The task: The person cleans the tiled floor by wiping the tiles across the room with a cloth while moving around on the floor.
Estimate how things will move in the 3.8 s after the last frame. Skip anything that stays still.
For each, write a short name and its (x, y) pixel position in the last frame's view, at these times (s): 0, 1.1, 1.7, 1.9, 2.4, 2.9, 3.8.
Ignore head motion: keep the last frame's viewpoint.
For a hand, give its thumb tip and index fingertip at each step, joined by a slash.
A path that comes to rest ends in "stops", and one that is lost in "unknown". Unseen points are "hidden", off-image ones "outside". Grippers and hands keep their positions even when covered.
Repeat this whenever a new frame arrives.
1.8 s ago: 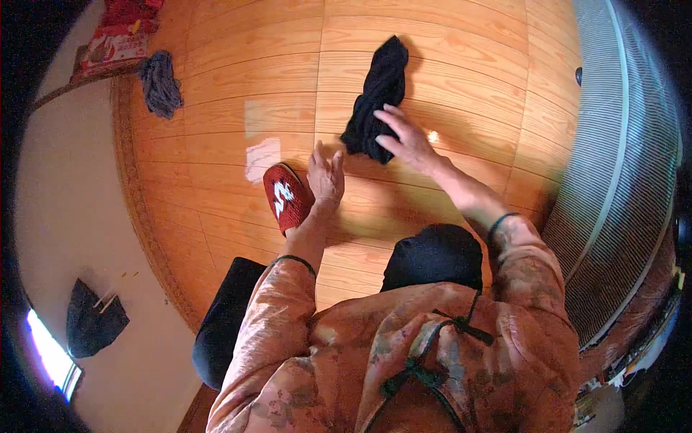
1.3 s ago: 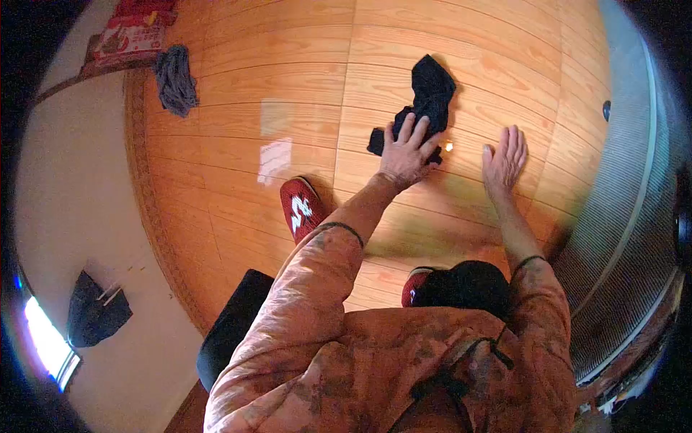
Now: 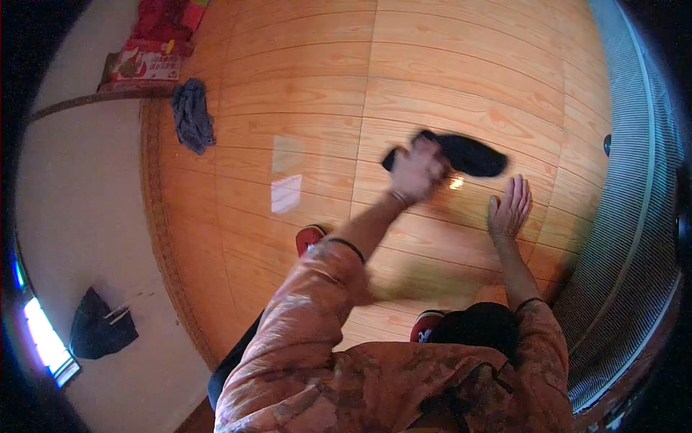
black cloth: (449, 154) (499, 229) (549, 259) (540, 261) (546, 228) (523, 176) (442, 65)
left hand: (439, 171)/(442, 158) (511, 234)/(512, 213) (524, 300)/(544, 263) (469, 235)/(476, 189) (444, 236)/(459, 187) (405, 133)/(375, 91) (415, 149)/(381, 91)
right hand: (495, 196)/(511, 180) (534, 208)/(522, 191) (545, 262)/(559, 249) (546, 283)/(567, 276) (523, 252)/(541, 239) (522, 322)/(523, 331) (417, 103)/(422, 74)

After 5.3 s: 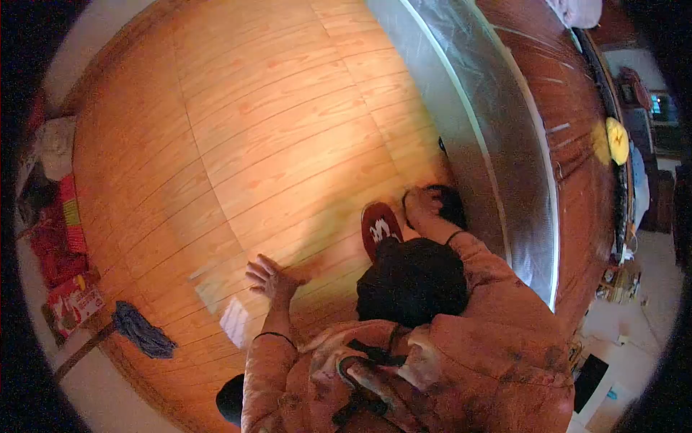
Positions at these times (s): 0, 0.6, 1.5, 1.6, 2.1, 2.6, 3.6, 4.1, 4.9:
black cloth: (446, 204) (301, 100) (379, 46) (386, 43) (205, 87) (328, 27) (173, 153) (341, 30) (174, 267)
left hand: (305, 277)/(256, 257) (309, 279)/(256, 257) (285, 200)/(231, 200) (285, 203)/(230, 203) (285, 208)/(230, 207) (286, 203)/(230, 203) (285, 203)/(231, 204) (284, 203)/(232, 206) (285, 208)/(243, 206)
right hand: (419, 189)/(437, 196) (298, 138)/(290, 120) (394, 52)/(410, 53) (372, 36)/(388, 34) (205, 117)/(196, 106) (339, 43)/(336, 30) (179, 162)/(174, 159) (342, 44)/(347, 30) (173, 264)/(168, 265)

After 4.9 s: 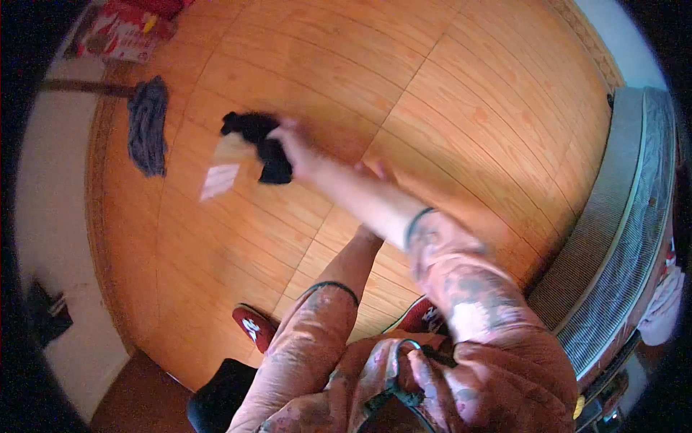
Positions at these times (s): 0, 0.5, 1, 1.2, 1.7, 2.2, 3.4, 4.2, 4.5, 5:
black cloth: (261, 141) (528, 157) (296, 154) (237, 208) (476, 184) (329, 194) (170, 262) (256, 110) (165, 215) (178, 227)
left hand: (404, 217)/(379, 171) (395, 234)/(377, 179) (356, 289)/(343, 253) (355, 291)/(349, 258) unknown
right hand: (265, 138)/(255, 129) (513, 176)/(529, 160) (284, 192)/(281, 178) (242, 224)/(238, 197) (479, 204)/(493, 177) (329, 226)/(335, 193) (371, 201)/(380, 175) (371, 201)/(383, 173) (370, 204)/(383, 175) (369, 206)/(387, 176)

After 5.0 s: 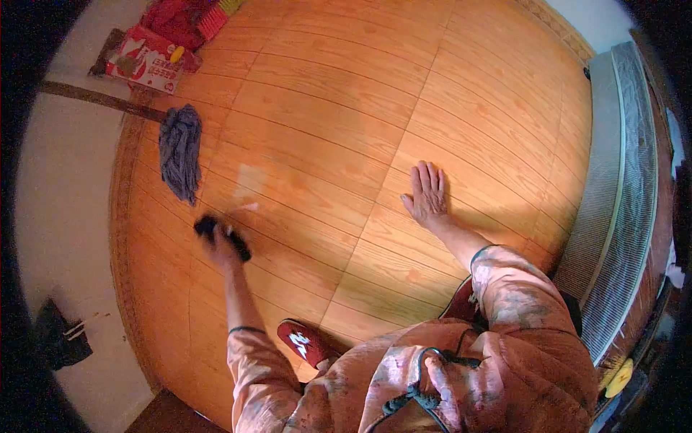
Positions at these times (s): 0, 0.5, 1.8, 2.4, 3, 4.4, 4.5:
black cloth: (223, 236) (384, 152) (441, 192) (534, 240) (577, 200) (568, 192) (575, 178)
left hand: (217, 225)/(215, 222) (373, 170)/(374, 153) (436, 188)/(433, 164) (450, 193)/(426, 174) (465, 171)/(437, 122) (465, 174)/(435, 120) (460, 175)/(437, 120)
right hand: (404, 198)/(416, 168) (404, 196)/(415, 168) (472, 144)/(438, 164) (526, 245)/(536, 235) (577, 195)/(580, 204) (559, 199)/(571, 194) (562, 176)/(571, 176)

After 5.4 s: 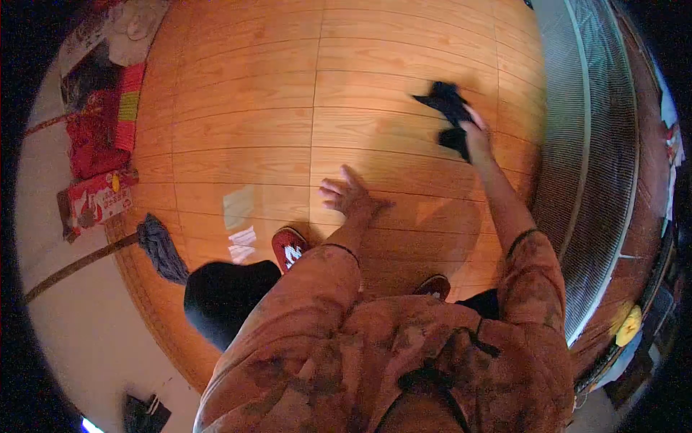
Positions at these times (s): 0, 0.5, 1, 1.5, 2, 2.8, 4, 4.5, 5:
black cloth: (450, 114) (487, 189) (367, 95) (534, 171) (513, 220) outside outside (240, 5) outside
left hand: (389, 203)/(341, 171) (366, 118)/(351, 76) (304, 126)/(310, 71) (305, 125)/(311, 73) (306, 118)/(310, 72) (308, 122)/(306, 73) (324, 109)/(263, 100) (323, 113)/(263, 107) (322, 111)/(265, 101)
right hand: (460, 124)/(460, 105) (450, 191)/(481, 189) (380, 87)/(373, 79) (535, 181)/(544, 176) (518, 218)/(525, 226) outside outside (247, 12)/(236, 12) outside

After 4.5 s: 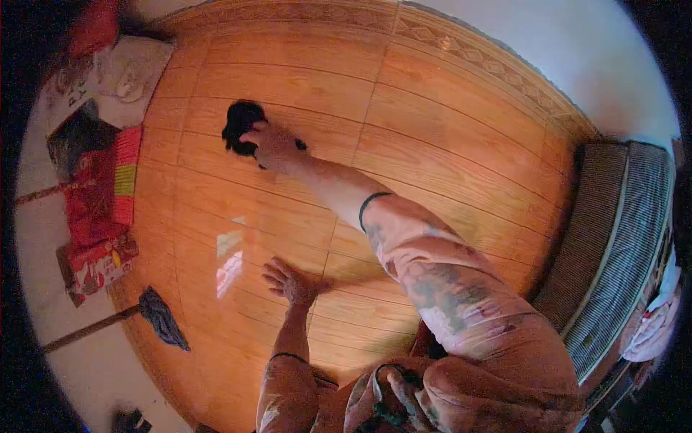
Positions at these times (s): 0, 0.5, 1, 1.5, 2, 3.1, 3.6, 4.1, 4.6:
black cloth: (251, 130) (518, 156) (546, 181) (258, 214) (521, 215) (360, 295) (509, 271) (392, 247) (343, 249)
left hand: (327, 280)/(271, 261) (326, 276)/(274, 257) (325, 276)/(273, 257) (322, 281)/(271, 258) (327, 272)/(276, 254) (337, 312)/(298, 286) (339, 312)/(299, 285) (337, 312)/(300, 287) (373, 267)/(316, 260)
right hand: (258, 147)/(245, 140) (530, 156)/(526, 135) (522, 184)/(532, 179) (257, 241)/(254, 224) (523, 224)/(527, 203) (380, 293)/(353, 274) (497, 291)/(513, 271) (382, 273)/(386, 238) (432, 208)/(443, 181)

